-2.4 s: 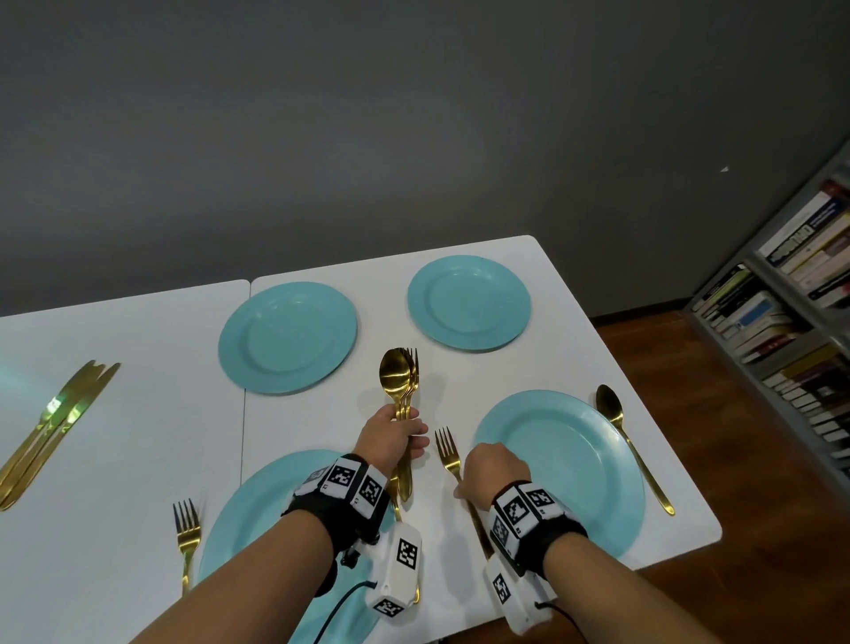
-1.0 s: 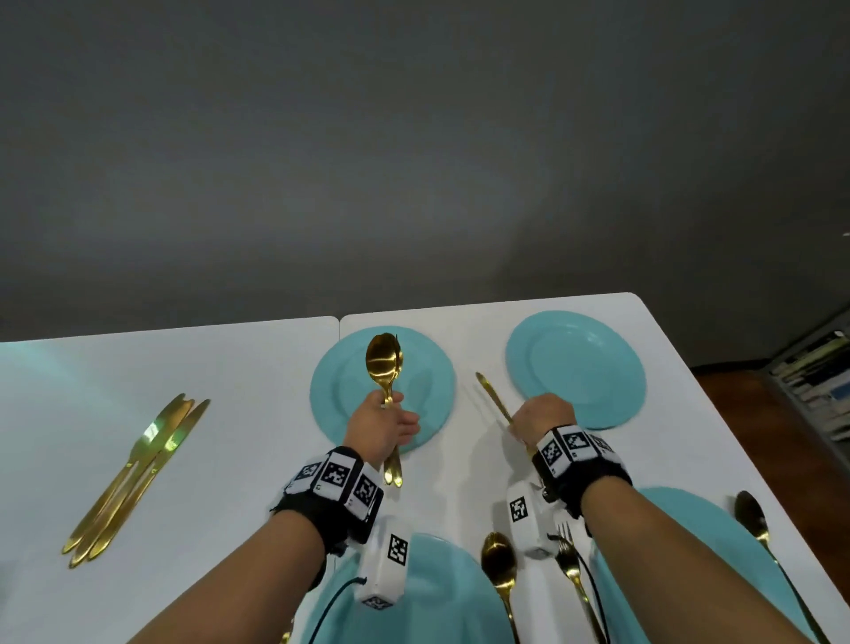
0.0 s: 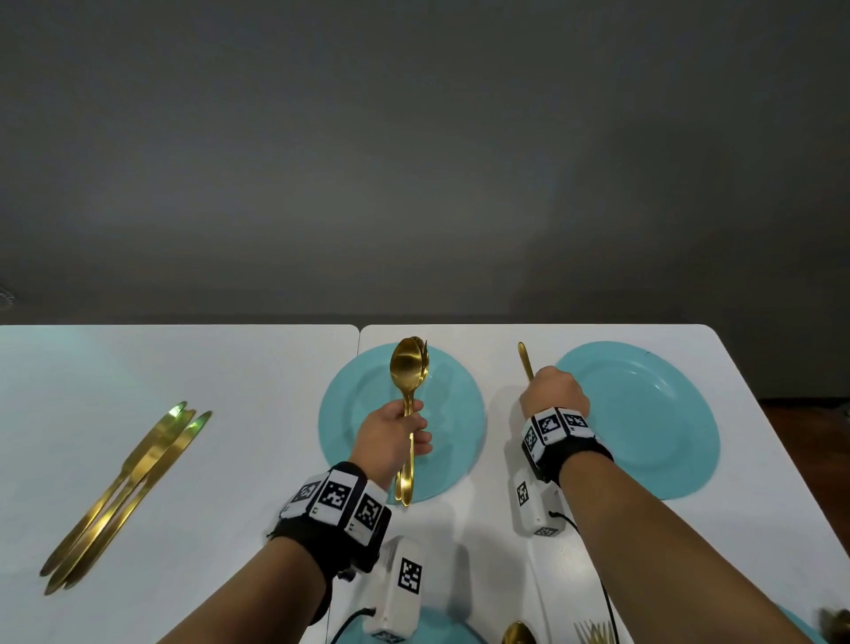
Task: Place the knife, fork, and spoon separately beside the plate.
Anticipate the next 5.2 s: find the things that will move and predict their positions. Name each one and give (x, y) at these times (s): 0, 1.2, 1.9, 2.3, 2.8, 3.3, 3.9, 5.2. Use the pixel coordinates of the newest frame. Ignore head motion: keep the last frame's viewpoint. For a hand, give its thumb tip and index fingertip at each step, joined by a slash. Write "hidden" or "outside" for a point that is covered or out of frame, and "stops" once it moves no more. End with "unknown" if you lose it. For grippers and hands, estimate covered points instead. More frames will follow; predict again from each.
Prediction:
gold fork: (530, 372) (542, 400) (542, 400) (542, 400) (542, 400) (532, 397) (533, 377) (557, 373)
gold spoon: (408, 408) (509, 407) (514, 405) (518, 403) (512, 407) (494, 402) (469, 410) (380, 499)
gold fork: (413, 409) (515, 407) (520, 405) (523, 403) (517, 407) (499, 402) (475, 409) (361, 518)
left hand: (415, 415)/(423, 406) (509, 399)/(526, 405) (519, 399)/(524, 395) (521, 397)/(525, 394) (516, 402)/(520, 398) (497, 398)/(503, 393) (473, 410)/(477, 401) (355, 534)/(353, 505)
right hand: (541, 389)/(538, 390) (702, 408)/(700, 403) (702, 406)/(731, 415) (698, 383)/(732, 403) (682, 399)/(723, 406) (539, 384)/(545, 384) (548, 392)/(550, 390) (397, 481)/(394, 483)

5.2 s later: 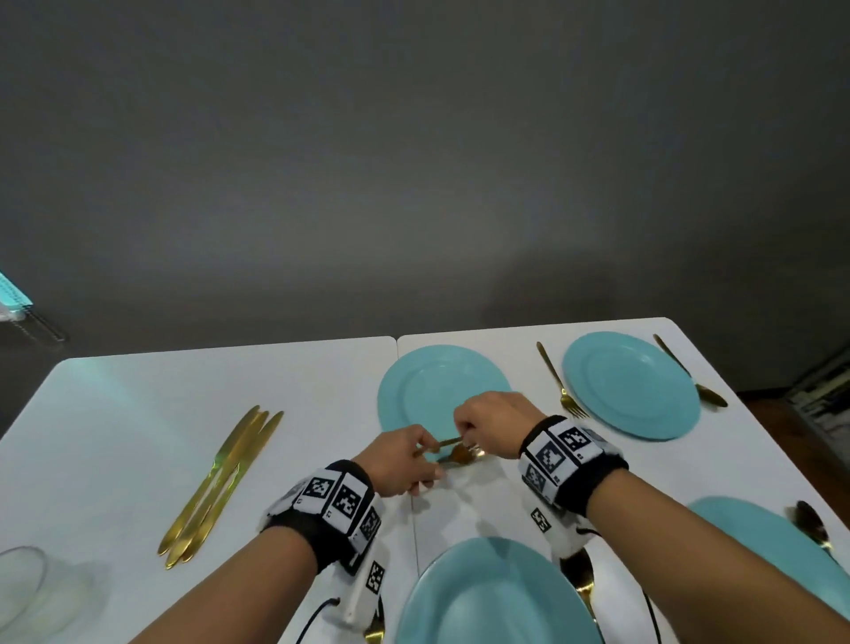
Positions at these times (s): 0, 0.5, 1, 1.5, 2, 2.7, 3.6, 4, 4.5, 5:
gold fork: (559, 381) (559, 381) (559, 381) (542, 349) (557, 384) stops
gold spoon: (458, 441) (528, 394) (514, 380) (515, 390) stops
gold fork: (445, 458) (391, 397) (392, 388) (389, 387) (370, 428) (350, 398) (364, 369) stops
gold knife: (220, 485) (220, 485) (220, 485) (220, 485) (220, 485) (220, 485) (246, 448) (239, 470) (247, 471) (275, 447)
left hand: (443, 469)/(436, 451) (384, 402)/(389, 404) (387, 392)/(389, 391) (382, 391)/(387, 390) (366, 428)/(360, 394) (284, 390)/(276, 377) (235, 459)/(208, 455) (220, 496)/(196, 487) (231, 499)/(225, 489) (270, 464)/(281, 459)
right hand: (469, 428)/(464, 433) (530, 392)/(539, 400) (511, 379)/(517, 387) (504, 351)/(523, 374) (377, 419)/(369, 426) (358, 406)/(356, 408) (359, 386)/(364, 388) (334, 412)/(333, 413) (313, 468)/(310, 468) (299, 453)/(283, 448)

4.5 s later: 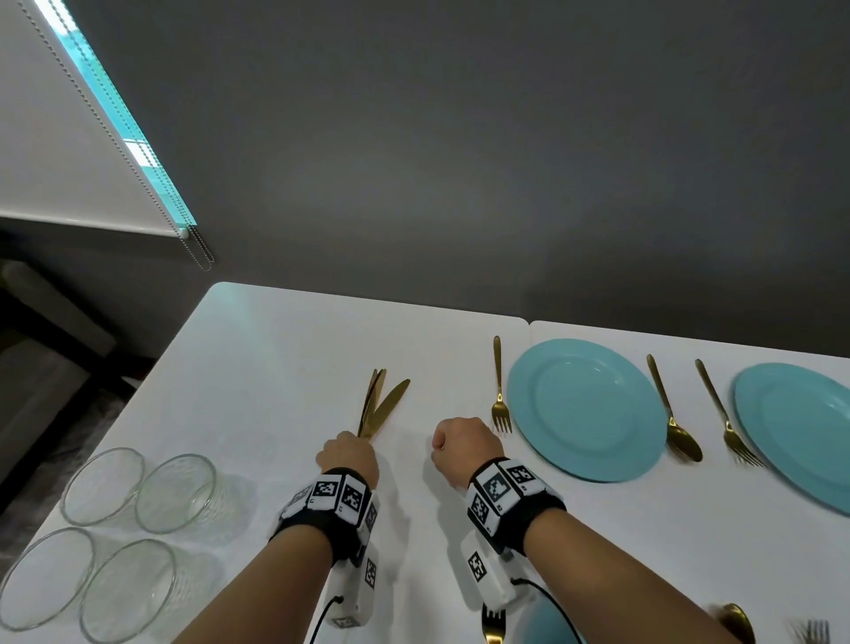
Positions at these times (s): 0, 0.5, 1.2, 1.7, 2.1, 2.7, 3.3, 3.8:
gold knife: hidden (433, 409) (484, 358) (474, 385) (466, 384) (475, 380) stops
gold knife: (368, 425) (407, 414) (376, 362) (389, 342) (395, 341) (390, 349) (394, 350) (397, 354)
left hand: (359, 453)/(351, 439) (407, 431)/(418, 429) (381, 378)/(386, 372) (390, 351)/(397, 352) (397, 350)/(403, 351) (393, 357)/(400, 358) (398, 360)/(404, 361) (400, 365)/(402, 364)
right hand: (444, 445)/(437, 442) (438, 428)/(419, 418) (490, 364)/(488, 364) (474, 386)/(487, 378) (475, 386)/(477, 393) (485, 376)/(488, 381) (491, 379)/(493, 382) (493, 376)/(495, 382)

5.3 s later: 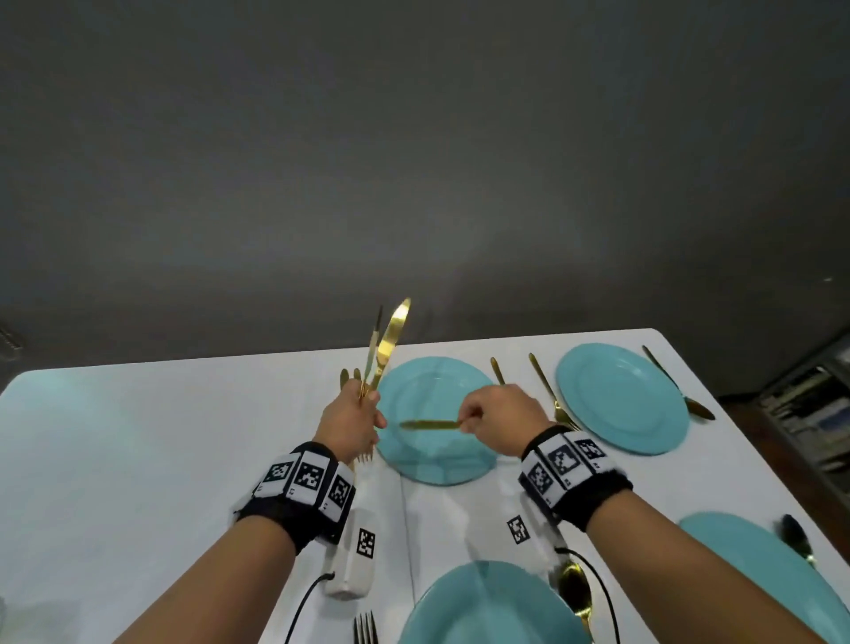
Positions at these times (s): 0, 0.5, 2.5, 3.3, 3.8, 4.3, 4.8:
gold knife: (454, 425) (555, 418) (538, 399) stops
gold knife: (382, 361) (431, 361) (412, 361) (442, 373) (531, 484) (631, 557) outside
gold knife: (368, 374) (417, 369) (399, 376) (419, 384) (489, 459) (579, 528) (578, 567)
left hand: (372, 390)/(377, 399) (417, 382)/(428, 381) (403, 381)/(411, 378) (424, 386)/(434, 385) (491, 467)/(500, 475) (592, 552)/(597, 551) (576, 594)/(590, 585)
right hand: (466, 419)/(457, 420) (552, 400)/(560, 407) (537, 380)/(541, 384) (488, 372)/(486, 367) (517, 494)/(495, 494) (595, 541)/(609, 568) outside

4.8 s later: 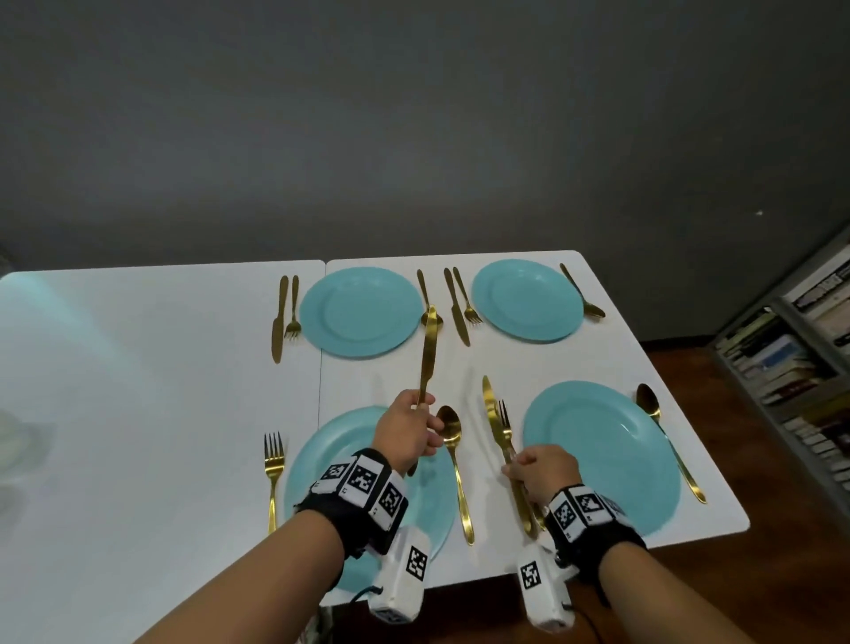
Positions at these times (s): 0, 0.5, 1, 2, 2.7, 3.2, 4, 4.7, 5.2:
gold knife: (506, 449) (489, 459) (492, 463) (500, 459) (512, 458) stops
gold knife: (424, 385) (417, 398) (418, 400) (421, 402) (424, 411) (367, 397) (242, 491) (265, 505) (266, 503)
left hand: (419, 402)/(433, 399) (415, 411)/(428, 407) (416, 412)/(428, 408) (418, 415)/(430, 412) (428, 426)/(443, 423) (370, 418)/(373, 415) (168, 453)/(163, 452) (180, 465)/(181, 467) (180, 464)/(180, 467)
right hand: (502, 464)/(507, 474) (489, 471)/(504, 472) (499, 480)/(509, 489) (505, 478)/(520, 479) (428, 442)/(430, 433) (368, 431)/(367, 428) (234, 507)/(246, 510) (254, 529)/(280, 528) (253, 529)/(281, 530)

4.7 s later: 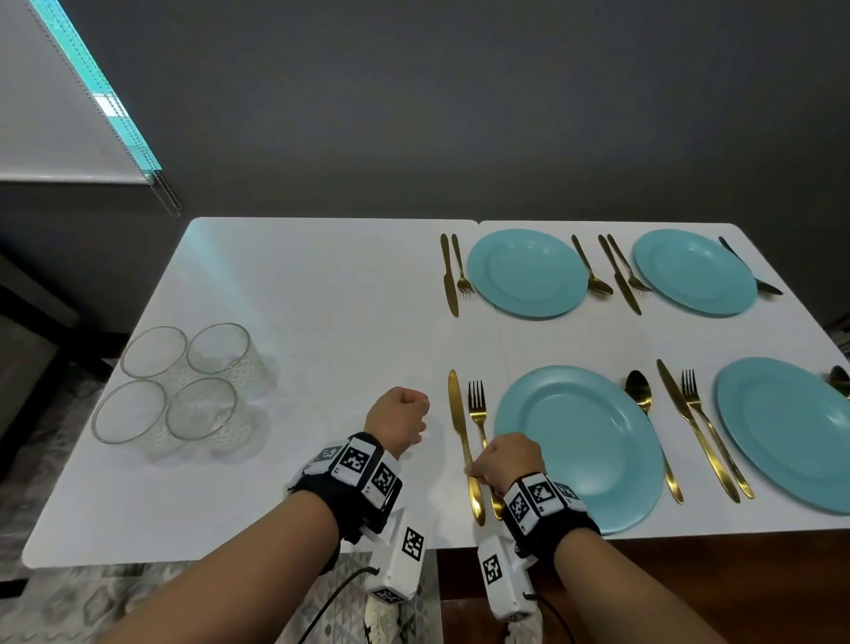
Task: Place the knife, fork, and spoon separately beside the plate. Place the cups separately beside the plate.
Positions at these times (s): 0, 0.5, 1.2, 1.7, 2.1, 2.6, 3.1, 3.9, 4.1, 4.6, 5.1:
gold knife: (465, 446) (466, 445) (470, 443) (461, 420) stops
clear textured glass: (210, 416) (210, 416) (210, 416) (210, 416) (210, 416) (215, 414) (286, 384) (419, 335) (457, 321) (690, 295) (813, 314)
clear textured glass: (227, 356) (227, 356) (227, 356) (227, 356) (227, 356) (227, 356) (227, 356) (255, 348) (288, 327) (499, 255) (634, 252)
left hand: (423, 401)/(429, 402) (422, 400)/(428, 402) (424, 400)/(428, 400) (386, 396)/(393, 396) (177, 427)/(160, 423) (149, 464)/(135, 456) (234, 438)/(222, 429) (290, 341)/(238, 355) (321, 328)/(278, 333) (529, 274)/(491, 251) (666, 273)/(627, 242)
right hand: (466, 466)/(484, 468) (465, 466)/(485, 470) (470, 463)/(490, 468) (430, 421)/(448, 422) (262, 449)/(280, 384) (205, 462)/(237, 391) (276, 423)/(296, 368) (399, 370)/(429, 327) (432, 352)/(466, 314) (657, 313)/(693, 299) (775, 319)/(820, 325)

